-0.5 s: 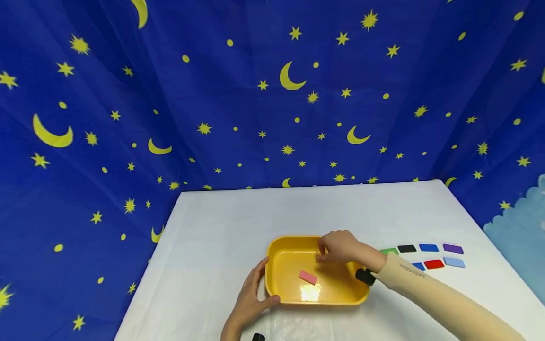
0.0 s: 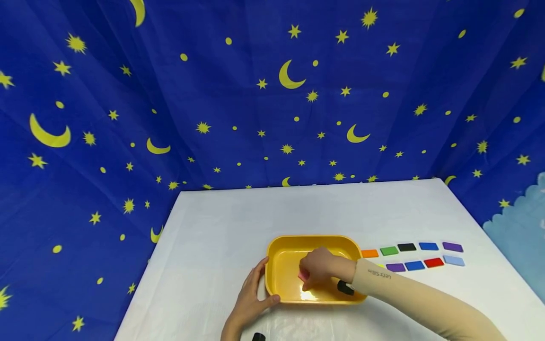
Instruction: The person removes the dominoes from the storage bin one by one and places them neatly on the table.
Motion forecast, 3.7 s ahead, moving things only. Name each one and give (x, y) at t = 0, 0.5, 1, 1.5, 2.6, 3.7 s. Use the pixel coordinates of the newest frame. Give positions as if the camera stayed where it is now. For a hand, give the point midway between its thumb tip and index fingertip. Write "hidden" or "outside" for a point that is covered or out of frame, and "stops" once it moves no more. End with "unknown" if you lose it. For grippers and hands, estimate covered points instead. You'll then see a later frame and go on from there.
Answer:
pink domino: (304, 277) (307, 278) (306, 280) (307, 276) (367, 245) (379, 288)
right hand: (304, 286) (310, 284) (311, 283) (312, 280) (371, 249) (387, 291)

